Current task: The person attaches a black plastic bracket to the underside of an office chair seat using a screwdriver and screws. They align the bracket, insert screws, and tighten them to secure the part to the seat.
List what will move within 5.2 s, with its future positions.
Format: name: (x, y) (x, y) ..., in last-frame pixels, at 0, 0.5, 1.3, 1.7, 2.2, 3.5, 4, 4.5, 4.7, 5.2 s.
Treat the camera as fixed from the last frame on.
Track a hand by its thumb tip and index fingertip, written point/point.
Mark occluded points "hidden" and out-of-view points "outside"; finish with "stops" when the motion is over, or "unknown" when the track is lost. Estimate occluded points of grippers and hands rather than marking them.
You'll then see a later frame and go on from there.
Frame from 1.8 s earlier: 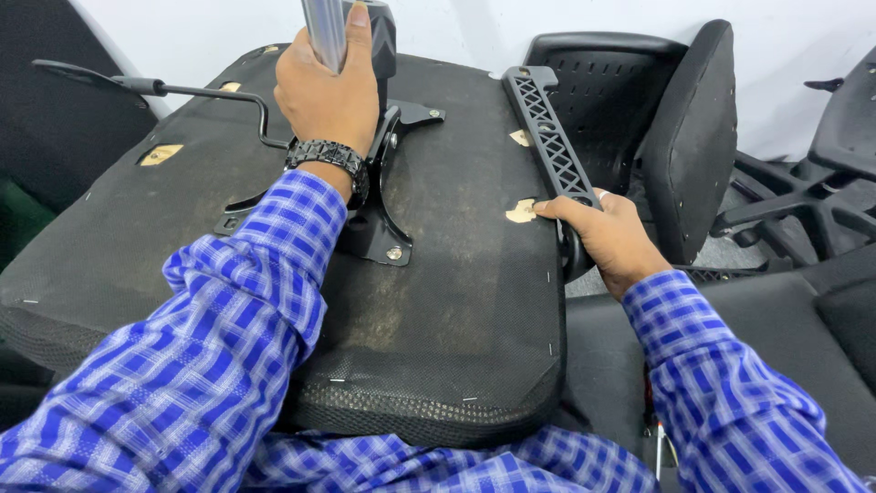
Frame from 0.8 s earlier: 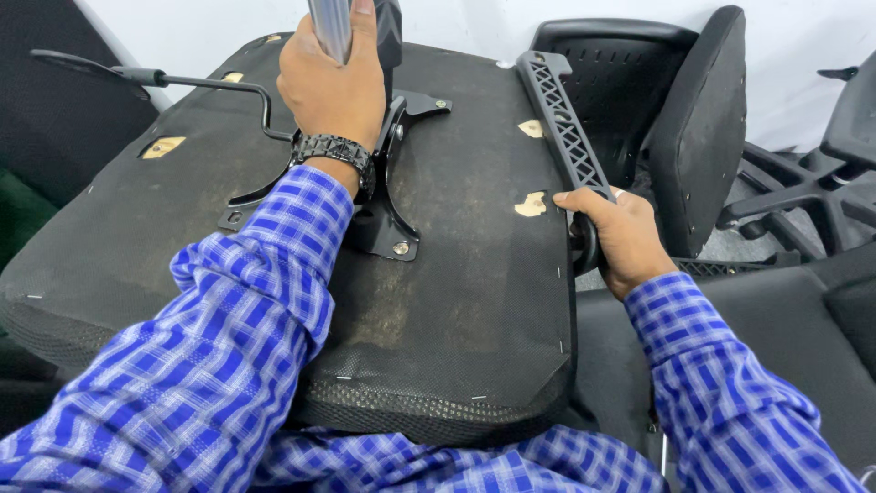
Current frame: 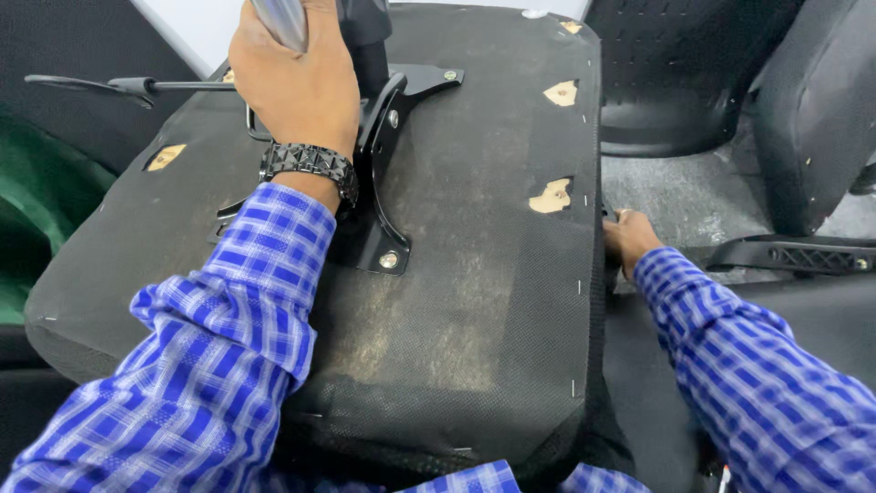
black office chair seat with metal column: (363, 226) (360, 219) (356, 228) (367, 230) (365, 227) (339, 233) (323, 240) (324, 241) (327, 237) (335, 237)
black plastic lattice armrest bracket: (808, 256) (808, 256) (808, 256) (746, 255) (750, 252) (727, 205) (743, 64) (625, 87) (583, 94) (529, 129)
left hand: outside/(303, 12) outside/(295, 22) outside/(291, 18) outside/(280, 19) outside/(287, 17) outside/(302, 18) outside/(308, 23) outside/(312, 11) outside/(308, 22) outside/(313, 17)
right hand: (591, 217)/(605, 216) (569, 259)/(596, 248) (636, 221)/(663, 239) (687, 209)/(705, 224) (711, 191)/(721, 199) outside outside outside outside (609, 55)/(601, 37)

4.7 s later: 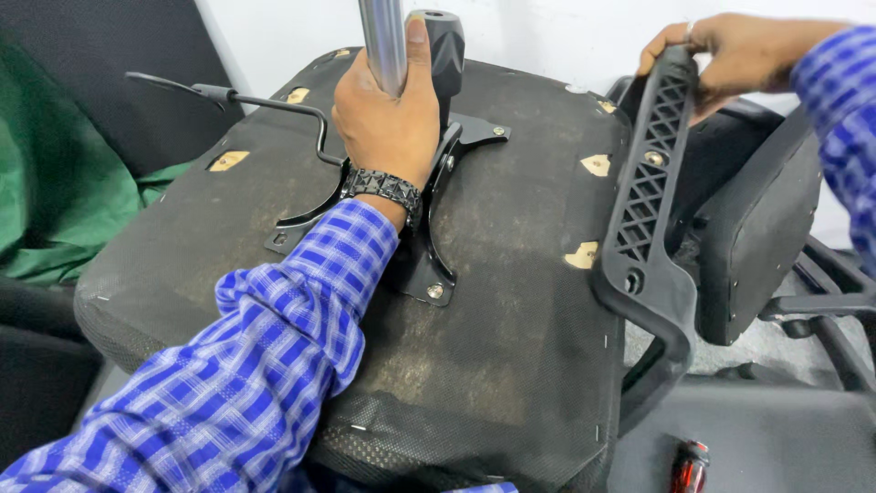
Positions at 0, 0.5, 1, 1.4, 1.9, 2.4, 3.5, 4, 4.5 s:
black office chair seat with metal column: (383, 263) (388, 263) (383, 259) (382, 262) (382, 257) (383, 254) (405, 234) (409, 224) (410, 223)
black plastic lattice armrest bracket: (649, 192) (628, 211) (590, 203) (585, 201) (584, 186) (586, 184) (594, 145) (597, 144) (593, 155)
left hand: (418, 24)/(413, 81) (425, 30)/(418, 78) (426, 34)/(417, 74) (427, 37)/(415, 75) (426, 32)/(412, 90) (431, 41)/(410, 81) (434, 13)/(426, 80) (467, 53)/(439, 80) (548, 173)/(555, 162)
right hand: (687, 95)/(655, 78) (649, 158)/(642, 141) (583, 278)/(607, 225) (599, 276)/(609, 239) (628, 250)/(625, 226) (633, 236)/(636, 221) (646, 188)/(632, 179) (649, 193)/(644, 181) (616, 202)/(651, 189)

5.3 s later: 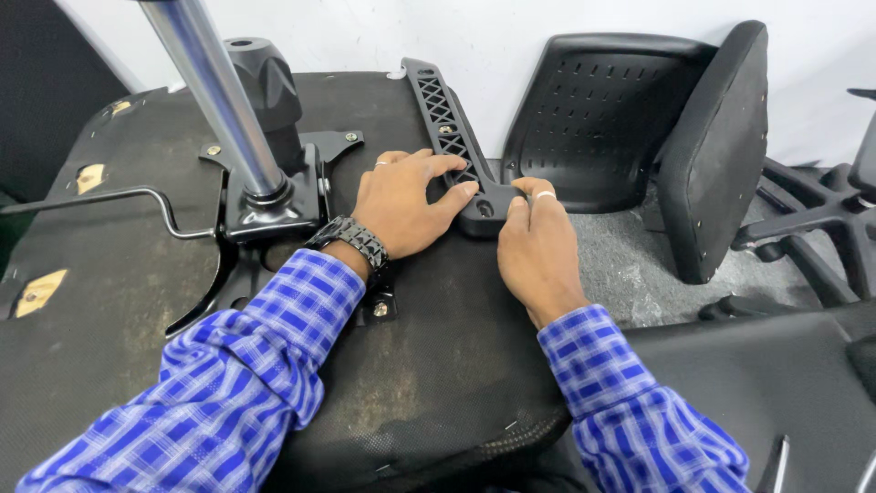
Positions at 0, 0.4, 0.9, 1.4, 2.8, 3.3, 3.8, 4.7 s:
right hand: (521, 200)/(515, 188) (524, 197)/(513, 186) (524, 193)/(514, 181) (521, 191)/(509, 187) (499, 200)/(518, 183) stops

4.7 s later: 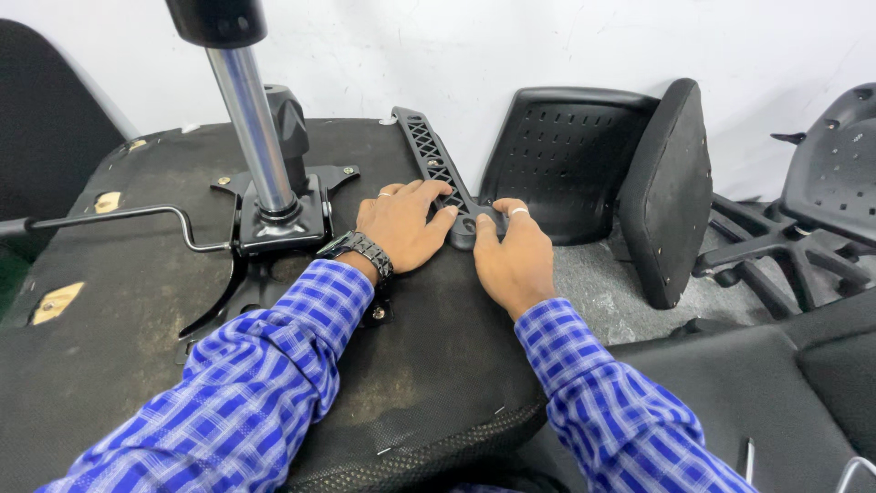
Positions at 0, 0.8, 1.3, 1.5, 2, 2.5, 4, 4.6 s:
black plastic lattice armrest bracket: (442, 179) (446, 184) (446, 191) (447, 190) (452, 185) (454, 185) (461, 194) (467, 194)
left hand: (453, 212)/(446, 192) (454, 216)/(445, 195) (451, 219)/(440, 199) (451, 218)/(441, 194) (455, 218)/(446, 194) (457, 220)/(450, 195) (462, 234)/(461, 209) (463, 234)/(460, 209)
right hand: (484, 218)/(501, 205) (483, 219)/(503, 205) (607, 403)/(647, 393) (614, 434)/(648, 409) (590, 332)/(591, 348) (488, 305)/(485, 343) (514, 319)/(542, 380) (509, 290)/(533, 274)

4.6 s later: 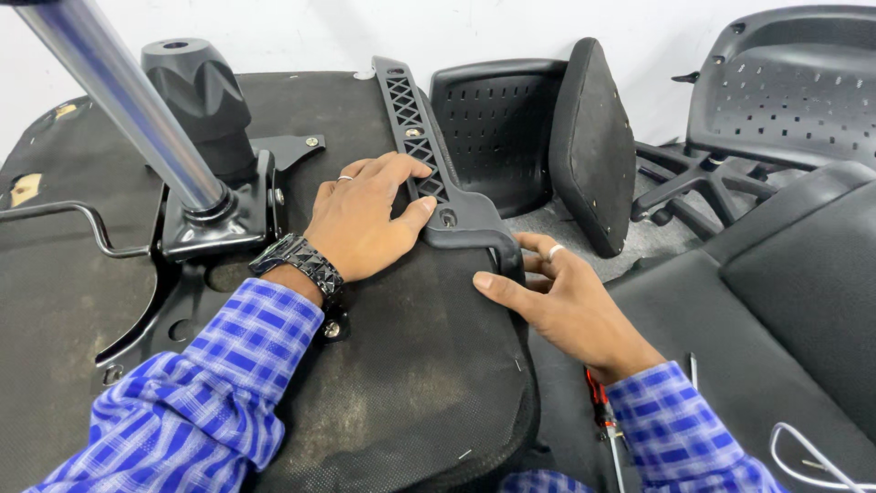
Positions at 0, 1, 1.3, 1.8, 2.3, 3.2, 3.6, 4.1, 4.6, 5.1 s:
red and black screwdriver: (604, 408) (606, 400) (619, 356) (622, 356) (647, 391) (652, 250) (615, 220) (608, 202) (554, 185) (500, 176)
brass-colored screw: hidden hidden hidden hidden hidden (583, 222) (539, 194) (541, 189) (481, 188) (453, 203)
right hand: (485, 272)/(509, 247) (593, 399)/(623, 394) (610, 355)/(629, 346) (608, 351)/(616, 336) (619, 409)/(634, 408) (619, 223)/(603, 225) (552, 204)/(542, 190) (536, 201)/(544, 189) (496, 192)/(498, 186) (462, 204)/(472, 199)

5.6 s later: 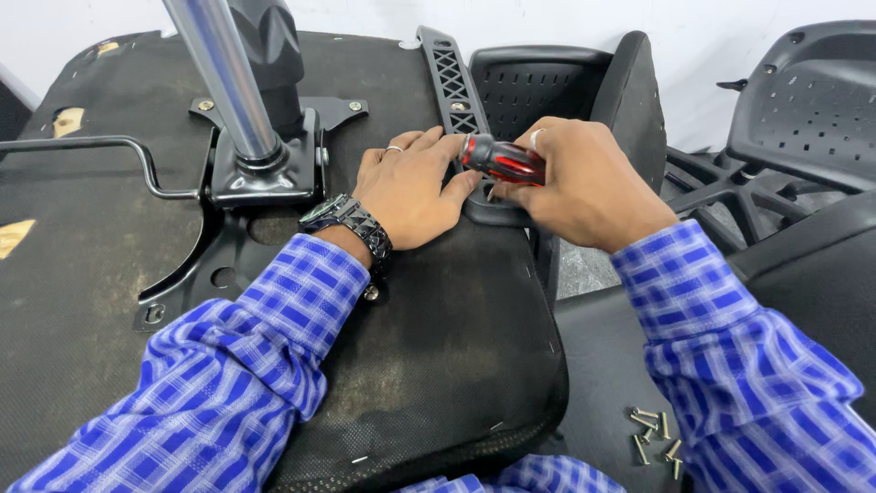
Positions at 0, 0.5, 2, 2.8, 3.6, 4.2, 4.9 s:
right hand: (502, 194)/(517, 167) (500, 196)/(523, 187) (489, 193)/(501, 188) (489, 196)/(502, 190) (487, 196)/(507, 187) (486, 195)/(515, 194) (488, 194)/(500, 180)

